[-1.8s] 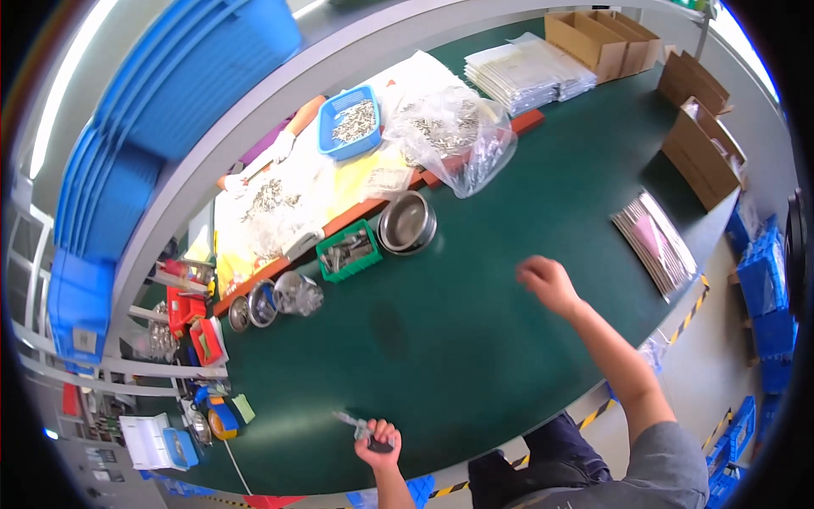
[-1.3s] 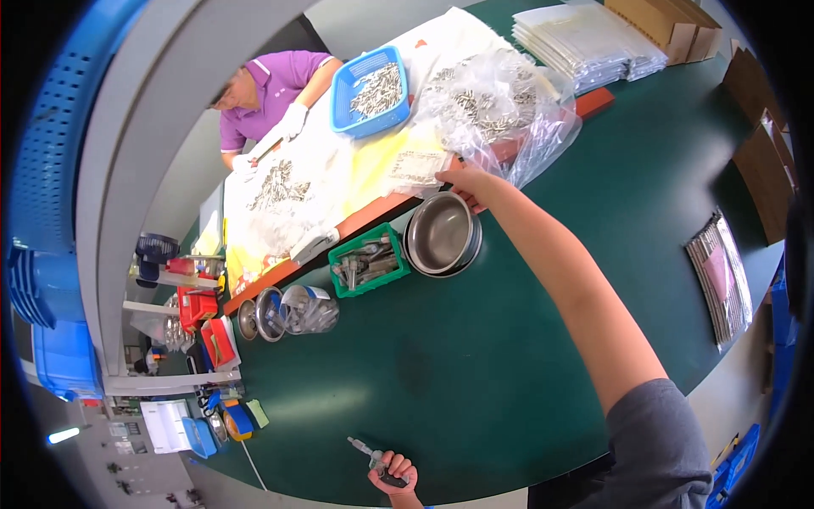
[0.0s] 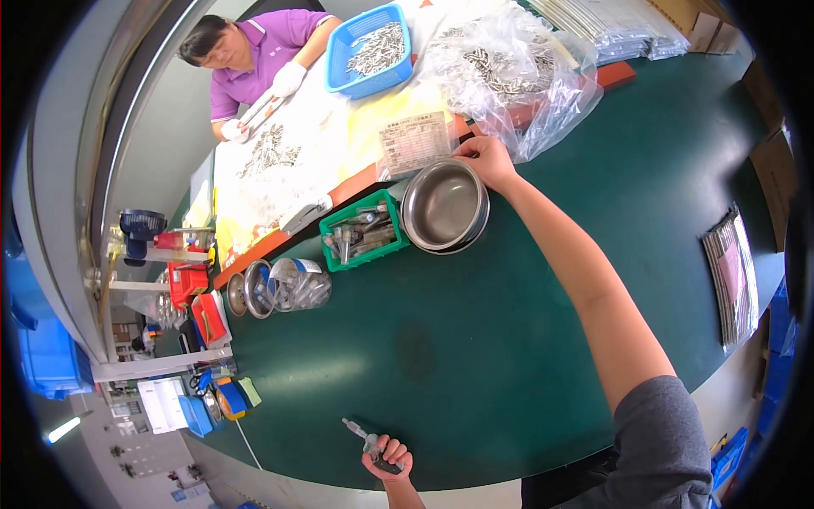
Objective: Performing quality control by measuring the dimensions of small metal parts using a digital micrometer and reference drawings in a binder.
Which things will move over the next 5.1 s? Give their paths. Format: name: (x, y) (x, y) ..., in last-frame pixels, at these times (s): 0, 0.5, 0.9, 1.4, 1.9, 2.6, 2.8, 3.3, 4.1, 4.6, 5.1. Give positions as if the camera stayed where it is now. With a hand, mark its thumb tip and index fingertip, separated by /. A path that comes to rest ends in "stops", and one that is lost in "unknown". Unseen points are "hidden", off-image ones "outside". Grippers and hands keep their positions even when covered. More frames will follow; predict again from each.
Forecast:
digital micrometer: (373, 448) (375, 444) (374, 437) outside outside outside outside (249, 491) (238, 432) stops
left hand: (362, 455)/(378, 447) (363, 450)/(381, 442) (372, 440)/(381, 430) outside outside outside outside (263, 500)/(248, 485) (209, 421)/(208, 417) (223, 404)/(219, 398) (198, 396)/(195, 393)
right hand: (453, 161)/(456, 158) (496, 184)/(491, 176) (541, 291)/(534, 285) (531, 328)/(522, 306) outside outside outside (244, 497)/(244, 488) (240, 424)/(236, 426) (237, 439)/(234, 428) (233, 434)/(230, 423)

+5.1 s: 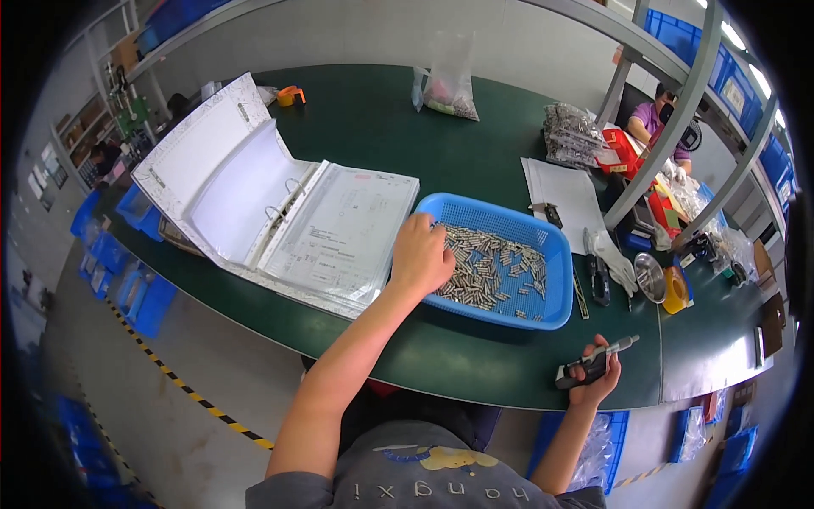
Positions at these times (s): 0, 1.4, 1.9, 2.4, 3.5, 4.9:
digital micrometer: (591, 365) (542, 334) (545, 357) (583, 307) (599, 214) (525, 250)
blue plastic basket of metal pins: (491, 262) (478, 238) (486, 262) stops
left hand: (446, 251)/(439, 239) (418, 272)/(413, 238) (429, 265)/(427, 236) (485, 293)/(485, 286) (511, 300)/(507, 298) (480, 271)/(481, 266)
right hand: (619, 353)/(601, 336) (540, 333)/(580, 277) (555, 351)/(558, 325) (631, 306)/(599, 274) (619, 194)/(598, 187) (559, 222)/(510, 233)

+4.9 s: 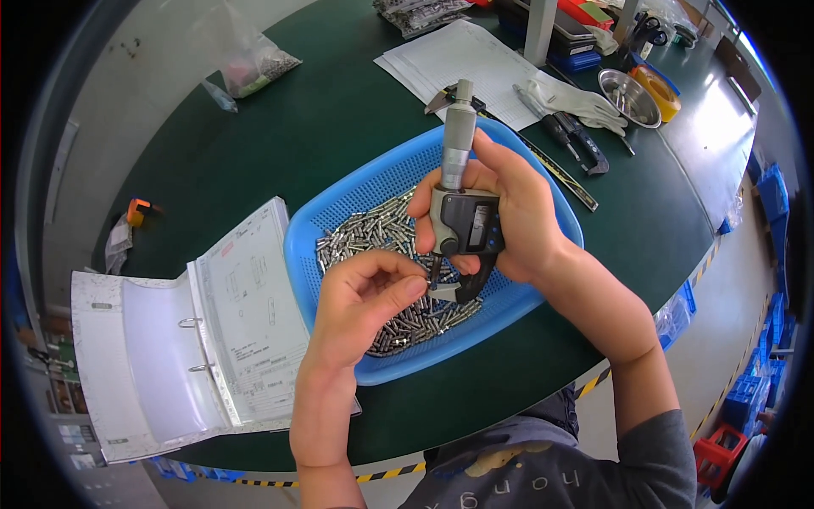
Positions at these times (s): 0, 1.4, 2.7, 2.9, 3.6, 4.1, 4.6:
digital micrometer: (460, 214) (462, 213) (457, 217) (456, 220) (458, 214) (483, 174) (457, 208)
left hand: (420, 286)/(417, 273) (408, 283)/(404, 269) (417, 283)/(413, 267) (413, 279)/(414, 273) (413, 277)/(413, 276) (406, 304)/(403, 285) (403, 267)/(399, 263)
right hand: (483, 125)/(420, 205) (472, 127)/(416, 214) (462, 135)/(416, 216) (459, 135)/(416, 219) (462, 132)/(416, 211) (534, 112)/(452, 140) (484, 130)/(418, 185)

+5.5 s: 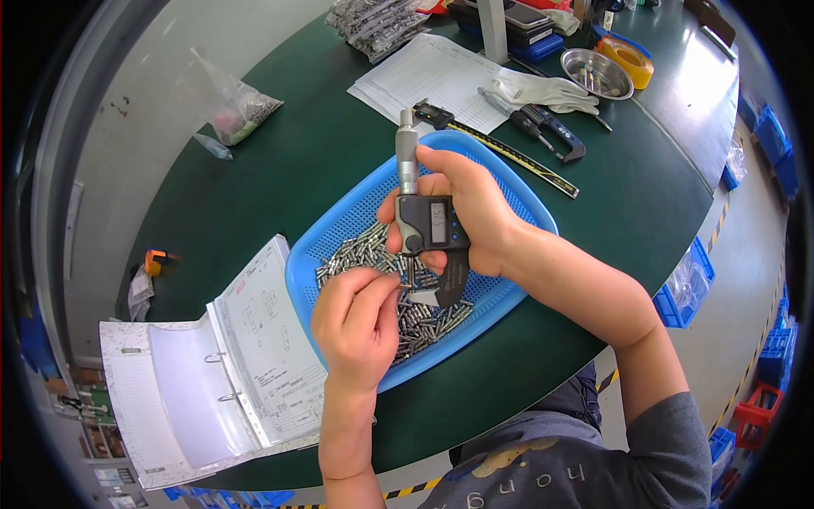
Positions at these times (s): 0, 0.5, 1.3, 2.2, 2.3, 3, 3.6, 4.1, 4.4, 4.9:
digital micrometer: (425, 221) (426, 220) (420, 228) (418, 228) (419, 227) (428, 210) (432, 201) (427, 209) (425, 212) (420, 218)
small metal pin: (406, 286) (398, 283) (396, 293) (404, 295) (404, 295) (388, 270) hidden hidden hidden hidden
left hand: (392, 284)/(392, 280) (397, 293)/(390, 279) (396, 297)/(392, 279) (395, 294)/(397, 291) (396, 296)/(397, 290) (386, 279)/(390, 277) (404, 318)/(397, 313) (411, 314)/(403, 303) (411, 314)/(403, 310) (388, 283)/(385, 277)
right hand: (424, 151)/(389, 214) (413, 145)/(388, 218) (423, 151)/(380, 221) (413, 149)/(380, 224) (419, 149)/(378, 222) (432, 136)/(388, 204) (456, 129)/(397, 182) (445, 139)/(391, 194) unknown

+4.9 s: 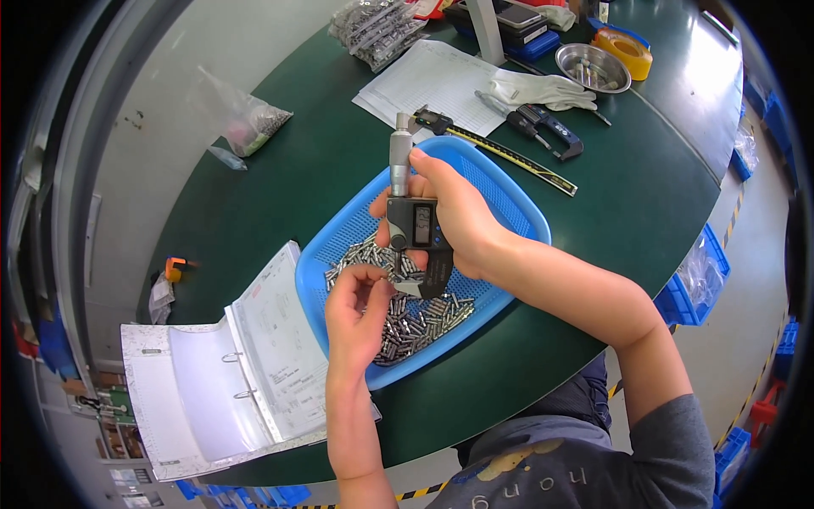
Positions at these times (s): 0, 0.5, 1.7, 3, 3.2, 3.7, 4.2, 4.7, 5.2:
small metal pin: (389, 279) (399, 291) (392, 297) hidden hidden hidden hidden hidden hidden
left hand: (390, 284)/(388, 278) (395, 297)/(387, 288) (386, 299)/(385, 285) (407, 310)/(402, 308) (398, 308)/(394, 300) (383, 293)/(377, 281) (383, 294)/(382, 284) (383, 295)/(381, 287) (384, 295)/(382, 280)
right hand: (420, 153)/(379, 212) (414, 163)/(377, 224) (411, 163)/(371, 227) (431, 146)/(384, 202) (426, 150)/(381, 204) (413, 163)/(373, 224) (407, 160)/(373, 227) (398, 165)/(373, 232) (408, 166)/(371, 230)

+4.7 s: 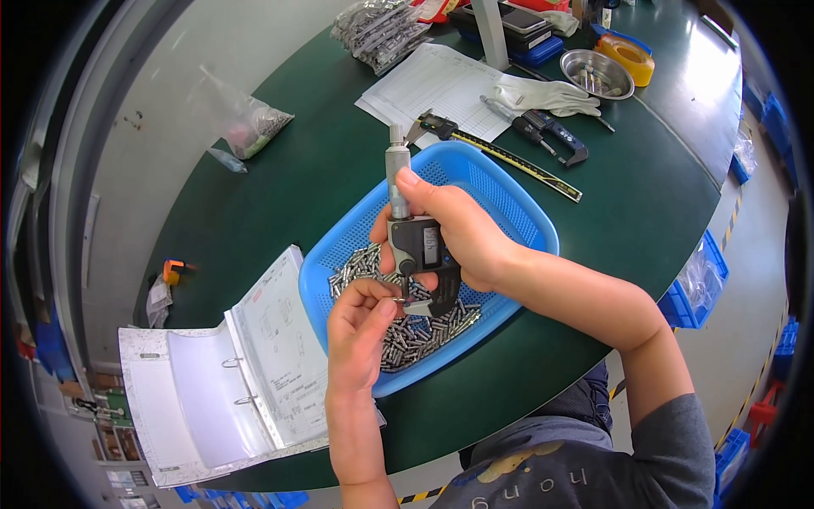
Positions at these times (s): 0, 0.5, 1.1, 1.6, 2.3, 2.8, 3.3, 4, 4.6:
left hand: (389, 302)/(387, 294) (391, 302)/(388, 287) (403, 311)/(394, 298) (397, 304)/(388, 296) (405, 312)/(402, 305) (390, 297)/(382, 290) (392, 304)/(384, 296) (397, 305)/(389, 297) (389, 306)/(385, 296)
right hand: (407, 170)/(380, 239) (417, 171)/(378, 237) (403, 182)/(381, 254) (407, 168)/(386, 233) (430, 158)/(386, 217) (419, 170)/(382, 233) (423, 168)/(384, 233) (414, 169)/(385, 236) (414, 171)/(382, 241)

